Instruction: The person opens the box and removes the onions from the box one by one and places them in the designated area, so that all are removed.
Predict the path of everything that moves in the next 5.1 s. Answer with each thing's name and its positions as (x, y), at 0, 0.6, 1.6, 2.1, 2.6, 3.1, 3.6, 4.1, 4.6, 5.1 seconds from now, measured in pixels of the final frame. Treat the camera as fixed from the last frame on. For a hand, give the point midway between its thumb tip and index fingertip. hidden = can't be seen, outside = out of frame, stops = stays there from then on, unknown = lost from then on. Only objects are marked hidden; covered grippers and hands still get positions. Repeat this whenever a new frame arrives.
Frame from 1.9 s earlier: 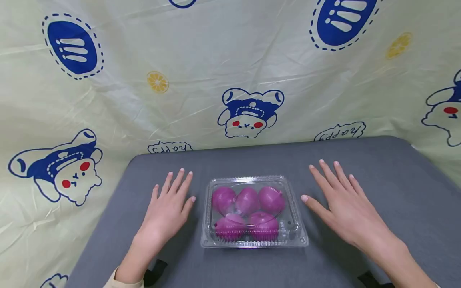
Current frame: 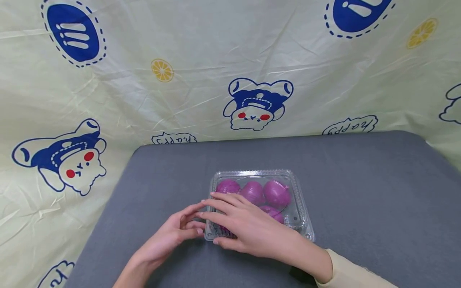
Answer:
right hand: (215, 227) (216, 230) (219, 233) (221, 233) (220, 233) (219, 231) (214, 225) (220, 221) (246, 221) (269, 217)

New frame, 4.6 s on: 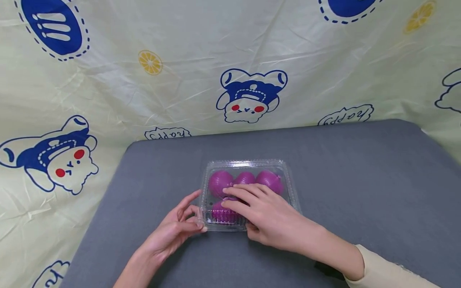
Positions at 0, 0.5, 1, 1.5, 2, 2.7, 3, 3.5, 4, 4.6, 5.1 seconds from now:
clear plastic clamshell box: (249, 197) (248, 196) (247, 196) (248, 196) (248, 196) (246, 196) (245, 196) (246, 194) (245, 190) (243, 186) (244, 185)
right hand: (241, 215) (265, 210) (277, 208) (281, 207) (283, 209) (289, 207) (289, 205) (291, 193) (295, 152) (287, 119) (284, 110)

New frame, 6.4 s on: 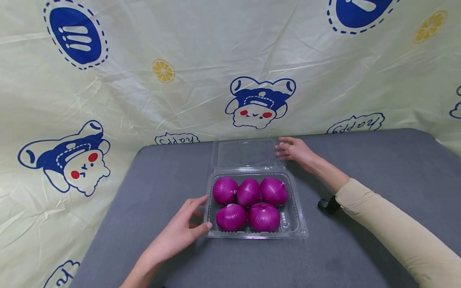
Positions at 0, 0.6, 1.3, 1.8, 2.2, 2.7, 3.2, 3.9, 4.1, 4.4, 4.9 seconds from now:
purple onion: (274, 191) (274, 191) (274, 191) (273, 192) (274, 193) (278, 190) (278, 191) (314, 183) (322, 182) (324, 183) (321, 181)
right hand: (287, 142) (291, 143) (281, 191) (278, 193) (280, 193) (284, 189) (285, 190) (316, 181) (323, 180) stops

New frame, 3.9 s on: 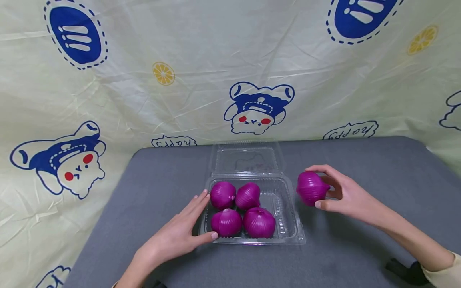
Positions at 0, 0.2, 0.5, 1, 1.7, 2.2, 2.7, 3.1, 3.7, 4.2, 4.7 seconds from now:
purple onion: (312, 188) (319, 187) (321, 188) (318, 186) stops
right hand: (314, 187) (320, 185) (322, 187) (321, 184) (319, 183) (288, 201) (269, 218) (262, 221) (264, 221) (267, 215) (273, 209)

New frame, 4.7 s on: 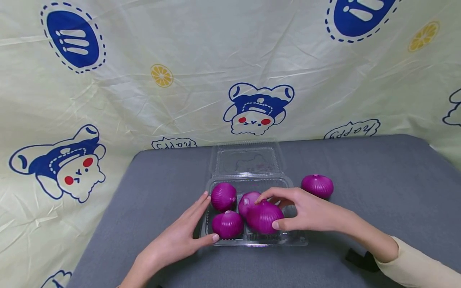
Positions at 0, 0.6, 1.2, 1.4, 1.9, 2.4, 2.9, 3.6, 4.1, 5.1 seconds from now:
purple onion: (264, 218) (286, 218) (326, 207) (339, 201) (359, 193) (352, 188) stops
right hand: (273, 211) (295, 213) (334, 206) (346, 199) (363, 189) (356, 186) (354, 184) (353, 175) (321, 189) (267, 204)

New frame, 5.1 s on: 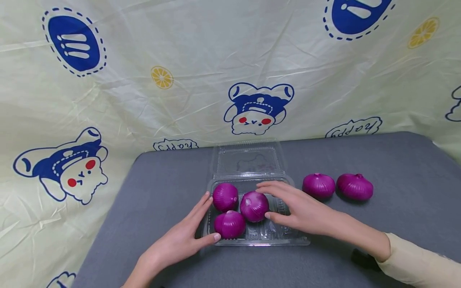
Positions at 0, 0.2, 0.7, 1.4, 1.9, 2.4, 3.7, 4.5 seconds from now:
purple onion: (254, 206) (254, 206) (254, 206) (257, 206) (264, 205) (274, 206) (324, 201) (364, 191)
right hand: (268, 204) (264, 203) (258, 204) (259, 206) (267, 208) (277, 209) (324, 204) (367, 195)

